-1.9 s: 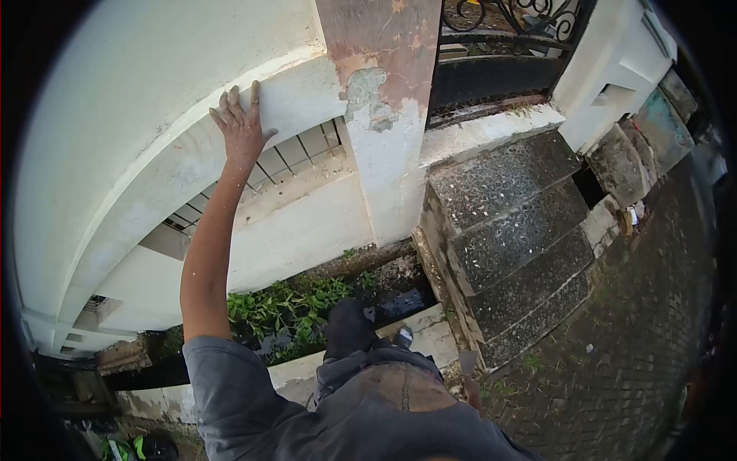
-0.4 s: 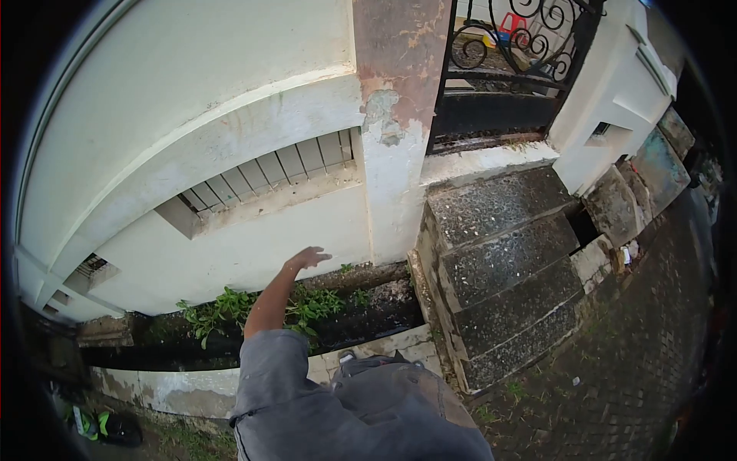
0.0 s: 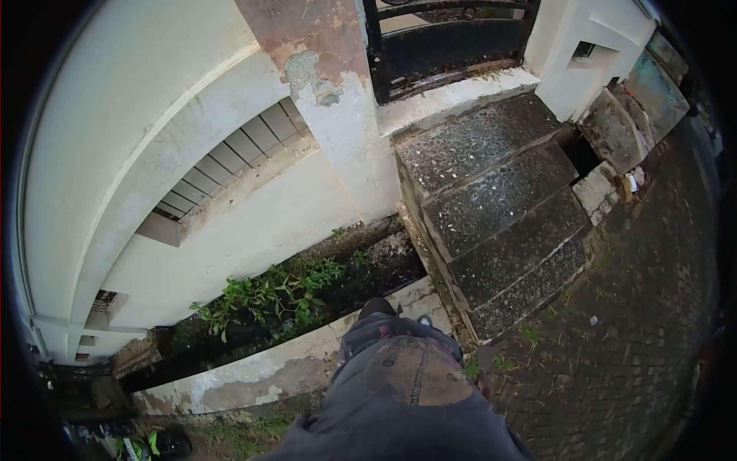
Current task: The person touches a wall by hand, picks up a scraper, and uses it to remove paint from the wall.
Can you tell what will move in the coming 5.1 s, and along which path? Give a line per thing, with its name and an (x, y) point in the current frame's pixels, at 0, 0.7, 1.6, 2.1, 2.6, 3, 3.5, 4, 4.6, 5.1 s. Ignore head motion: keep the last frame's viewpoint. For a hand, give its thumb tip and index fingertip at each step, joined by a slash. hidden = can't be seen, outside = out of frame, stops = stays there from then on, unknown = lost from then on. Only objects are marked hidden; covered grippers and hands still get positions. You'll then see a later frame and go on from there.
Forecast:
metal paint scraper with wooden handle: (485, 365) (489, 296) (444, 299) (440, 288) (434, 269) (405, 152) (345, 171) (350, 154) (377, 139) (370, 137)
left hand: (335, 411)/(329, 411) (351, 232)/(351, 238) (327, 263)/(327, 262) (315, 335)/(316, 338) (317, 308)/(318, 305) (306, 335)/(303, 342) (313, 258)/(310, 261) (339, 171)/(314, 164) (354, 144)/(358, 145) (351, 147)/(354, 146)
right hand: (482, 370)/(477, 379) (481, 307)/(479, 315) (434, 320)/(449, 319) (433, 322)/(440, 319) (435, 302)/(446, 298) (413, 167)/(422, 161) (365, 168)/(360, 163) (366, 150)/(363, 147) (389, 135)/(392, 136) (379, 133)/(382, 131)

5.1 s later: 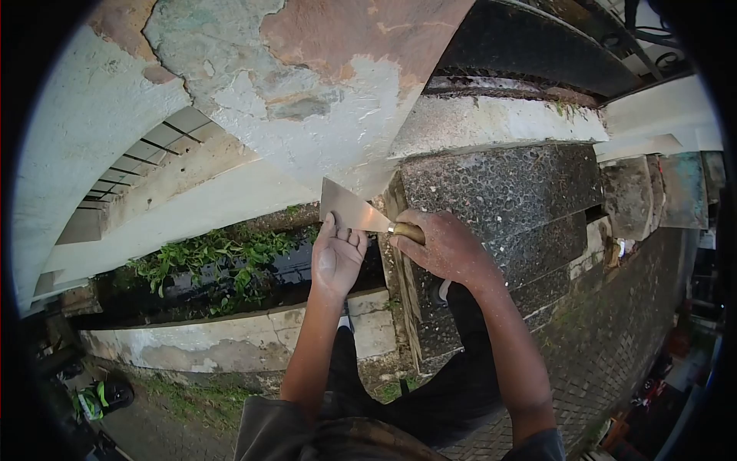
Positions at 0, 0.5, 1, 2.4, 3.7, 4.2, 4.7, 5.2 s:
metal paint scraper with wooden handle: (373, 220) (351, 252) (342, 317) outside (297, 319) (379, 199) (516, 116) (512, 81)
left hand: (330, 215)/(337, 212) (307, 248)/(317, 247) (287, 305)/(296, 297) (163, 375)/(170, 367) (317, 349)/(325, 339) (324, 248)/(332, 251) (290, 72)/(229, 53) (289, 86)/(245, 63)
right hand: (398, 241)/(404, 226) (378, 273)/(379, 255) (394, 330)/(402, 301) outside (359, 341)/(332, 313) (387, 233)/(378, 220) (462, 131)/(472, 109) (449, 80)/(471, 48)

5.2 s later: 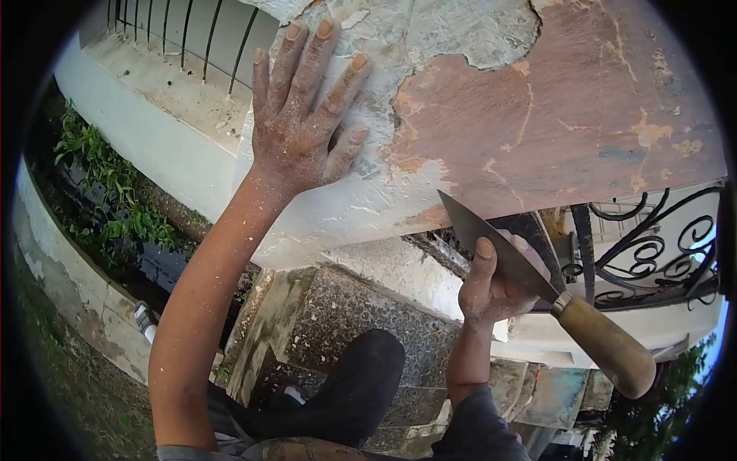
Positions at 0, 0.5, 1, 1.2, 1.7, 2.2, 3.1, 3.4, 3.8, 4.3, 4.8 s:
metal paint scraper with wooden handle: (537, 284) (573, 289) (508, 265) (515, 265) (545, 290) (544, 277) (517, 260) (505, 277) (499, 272) (567, 280) (522, 257)
left hand: (365, 124)/(375, 63) (365, 126)/(373, 64) (363, 129)/(361, 61) (362, 128)/(362, 62) (364, 131)/(371, 68) (360, 127)/(363, 64) (351, 139)/(357, 83) (355, 141)/(362, 84) unknown
right hand: (484, 247)/(528, 239) (465, 245)/(498, 231) (455, 241)/(483, 218) (474, 229)/(501, 206) (484, 242)/(513, 231) (477, 235)/(508, 220) (469, 230)/(490, 211) (447, 238)/(461, 220) (452, 234)/(474, 213) (497, 225)/(530, 200) (477, 221)/(501, 200)

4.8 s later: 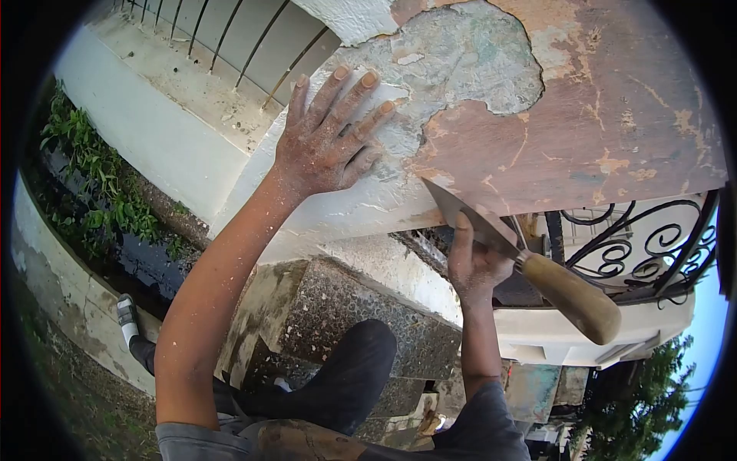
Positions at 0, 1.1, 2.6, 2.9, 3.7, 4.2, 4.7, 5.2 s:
metal paint scraper with wooden handle: (509, 249) (481, 251) (484, 229) (524, 244) (518, 257) (483, 235) (542, 235) (481, 232)
right hand: (476, 221)/(495, 206) (447, 215)/(464, 199) (461, 202)/(479, 185) (472, 207)/(494, 197) (459, 204)/(487, 191) (457, 202)/(480, 192) (477, 200)/(515, 196) (427, 209)/(451, 199)

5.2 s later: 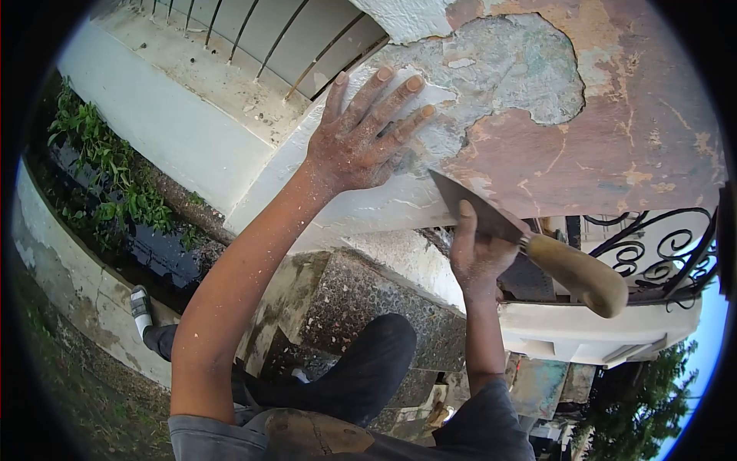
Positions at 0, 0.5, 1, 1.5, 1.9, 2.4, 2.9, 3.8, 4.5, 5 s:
metal paint scraper with wooden handle: (515, 234) (495, 246) (534, 249) (479, 245) (463, 227) (543, 222) (495, 212) (504, 209) (570, 187) (521, 253)
right hand: (463, 209)/(488, 201) (457, 217)/(485, 201) (465, 216)/(491, 206) (458, 219)/(486, 207) (429, 212)/(445, 198) (469, 181)/(505, 164) (448, 182)/(472, 168) (461, 164)/(495, 158) (492, 152)/(534, 143) (475, 224)/(501, 219)

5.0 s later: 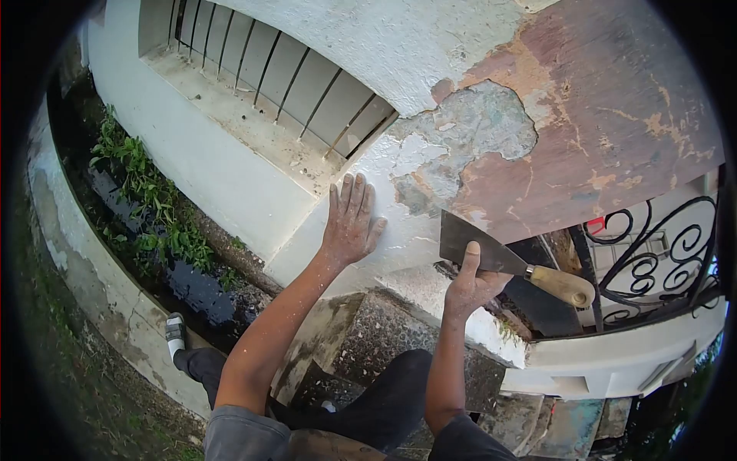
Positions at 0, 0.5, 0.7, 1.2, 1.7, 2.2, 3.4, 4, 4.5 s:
metal paint scraper with wooden handle: (514, 265) (495, 297) (513, 302) (529, 303) (525, 296) (524, 293) (444, 325) (422, 295) (426, 300)
left hand: (384, 222)/(370, 186) (423, 216)/(417, 175) (399, 250)/(408, 223) (388, 262)/(402, 238) (419, 266)/(432, 234) (426, 256)/(451, 233) (443, 254)/(435, 267) (430, 253)/(429, 257) (438, 263)/(428, 277)
right hand: (473, 245)/(496, 241) (470, 276)/(485, 275) (493, 279)/(505, 279) (512, 283)/(524, 283) (504, 281)/(516, 279) (505, 276)/(519, 273) (431, 300)/(451, 291) (422, 318)/(398, 304) (423, 314)/(402, 306)

